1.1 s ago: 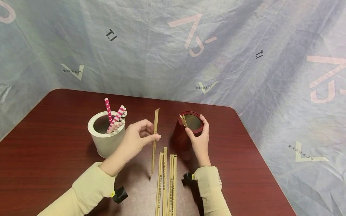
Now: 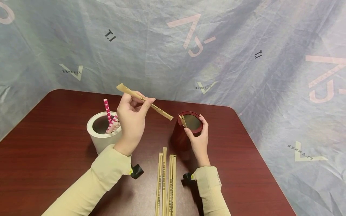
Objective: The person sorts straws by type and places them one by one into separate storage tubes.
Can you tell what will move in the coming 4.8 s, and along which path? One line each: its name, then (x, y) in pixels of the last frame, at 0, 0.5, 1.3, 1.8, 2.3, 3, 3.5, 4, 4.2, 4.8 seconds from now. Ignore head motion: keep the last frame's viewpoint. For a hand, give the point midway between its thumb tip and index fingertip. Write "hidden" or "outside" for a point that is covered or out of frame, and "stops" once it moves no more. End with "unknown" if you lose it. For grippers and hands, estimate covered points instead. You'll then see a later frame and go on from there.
brown paper-wrapped straw: (147, 103) (162, 108) (173, 116) (177, 118) (180, 120) stops
left hand: (150, 98) (163, 103) (176, 113) (180, 116) (182, 119) (183, 116) (171, 122) (163, 133) (162, 138) (163, 161)

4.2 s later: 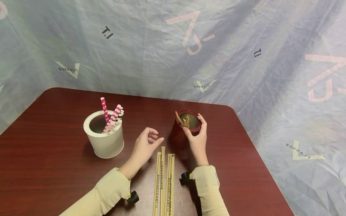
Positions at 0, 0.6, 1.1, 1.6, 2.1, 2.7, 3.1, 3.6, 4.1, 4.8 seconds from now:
brown paper-wrapped straw: (157, 187) (157, 187) (157, 187) (156, 187) (155, 188) (153, 188) (158, 171) (154, 127) (147, 106) (160, 109)
left hand: (160, 137) (161, 161) (158, 172) (159, 172) (160, 171) (158, 169) (158, 151) (151, 119) (146, 104) (156, 106)

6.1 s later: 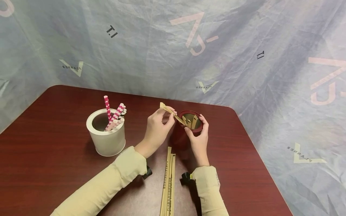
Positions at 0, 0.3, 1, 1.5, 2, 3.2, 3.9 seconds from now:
left hand: (174, 113) (179, 114) (182, 117) (183, 119) (182, 115) (174, 125) (172, 136)

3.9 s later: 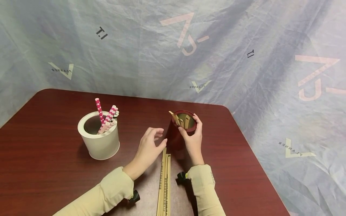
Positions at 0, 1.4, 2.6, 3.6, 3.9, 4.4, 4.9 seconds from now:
brown paper-wrapped straw: (161, 181) (161, 182) (161, 181) (156, 170) (156, 160) (155, 138) (152, 121)
left hand: (166, 136) (163, 156) (164, 164) (160, 153) (160, 145) (158, 130) (153, 116)

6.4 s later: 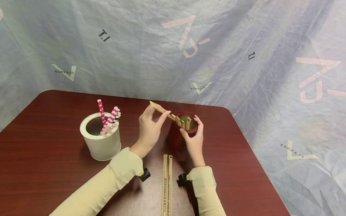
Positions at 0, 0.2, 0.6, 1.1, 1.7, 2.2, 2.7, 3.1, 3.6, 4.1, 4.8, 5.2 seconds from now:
brown paper-wrapped straw: (169, 115) (170, 115) (174, 117) (177, 119) stops
left hand: (168, 111) (169, 111) (172, 112) (177, 116) (176, 117) (175, 113) (169, 112) (167, 123) (168, 139) (168, 149) (168, 170) (165, 178)

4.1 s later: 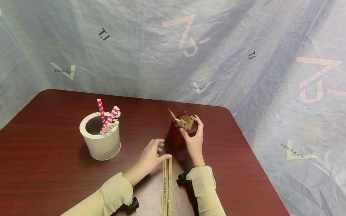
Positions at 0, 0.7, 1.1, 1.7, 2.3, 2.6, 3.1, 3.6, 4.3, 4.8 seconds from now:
brown paper-wrapped straw: (164, 189) (164, 189) (164, 189) (164, 189) (157, 189) (157, 189) (154, 183) (159, 163) (162, 133) (161, 114)
left hand: (168, 149) (167, 169) (165, 178) (167, 174) (162, 174) (162, 173) (161, 166) (162, 145) (164, 124) (163, 113)

